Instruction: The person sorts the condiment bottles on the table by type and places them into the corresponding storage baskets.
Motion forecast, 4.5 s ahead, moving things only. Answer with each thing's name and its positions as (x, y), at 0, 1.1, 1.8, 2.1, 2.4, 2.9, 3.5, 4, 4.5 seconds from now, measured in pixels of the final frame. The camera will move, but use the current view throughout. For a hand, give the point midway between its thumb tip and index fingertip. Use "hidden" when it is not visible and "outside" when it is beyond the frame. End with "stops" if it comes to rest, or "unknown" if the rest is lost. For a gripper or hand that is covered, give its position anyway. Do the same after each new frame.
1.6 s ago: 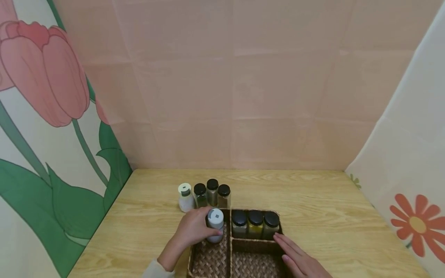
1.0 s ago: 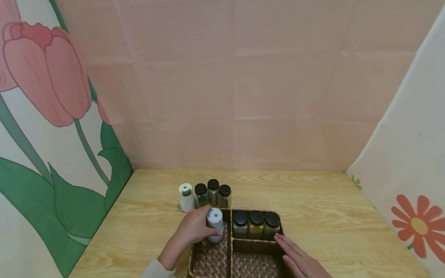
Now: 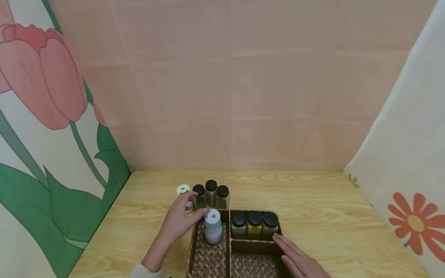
left hand: (213, 201) (192, 191) (194, 192) (194, 194) (195, 195) stops

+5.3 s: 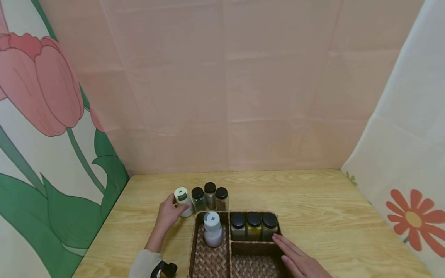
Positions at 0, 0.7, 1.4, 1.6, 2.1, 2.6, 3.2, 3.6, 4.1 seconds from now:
shaker bottle with pale green cap: (183, 202) (178, 199) (178, 198) (178, 197) (181, 197) (183, 199) (185, 207) (188, 212) (193, 220)
left hand: (195, 199) (190, 196) (190, 195) (191, 194) (194, 194) (196, 196) (199, 202) (202, 208) (208, 215)

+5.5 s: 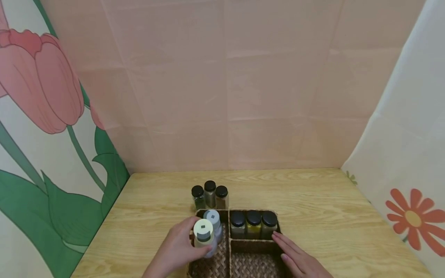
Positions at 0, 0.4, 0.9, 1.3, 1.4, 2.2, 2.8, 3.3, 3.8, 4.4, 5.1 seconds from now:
shaker bottle with pale green cap: (205, 238) (208, 242) (208, 246) (209, 249) (210, 249) (211, 253) stops
left hand: (222, 236) (225, 241) (226, 245) (227, 248) (227, 249) (228, 253) (228, 254) (229, 253) (229, 248) (212, 217) (205, 192)

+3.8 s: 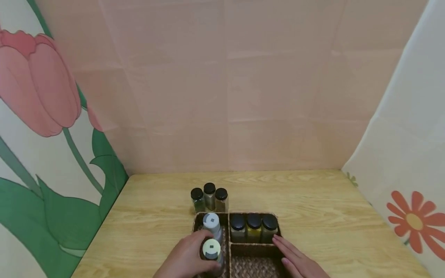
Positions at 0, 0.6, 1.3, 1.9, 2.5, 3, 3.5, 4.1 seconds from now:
left hand: (229, 252) (211, 220) (204, 194) (208, 195) (210, 196) stops

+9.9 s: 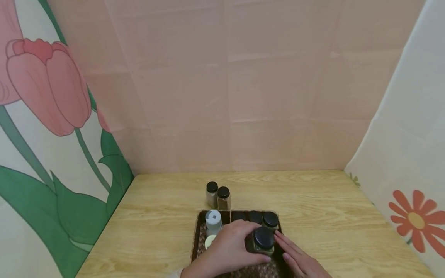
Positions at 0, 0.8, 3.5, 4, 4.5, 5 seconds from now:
black-lidded jar of green spice: (264, 243) (273, 255) (280, 261) stops
left hand: (279, 244) (289, 260) (294, 264) (292, 257) (274, 225) (241, 193)

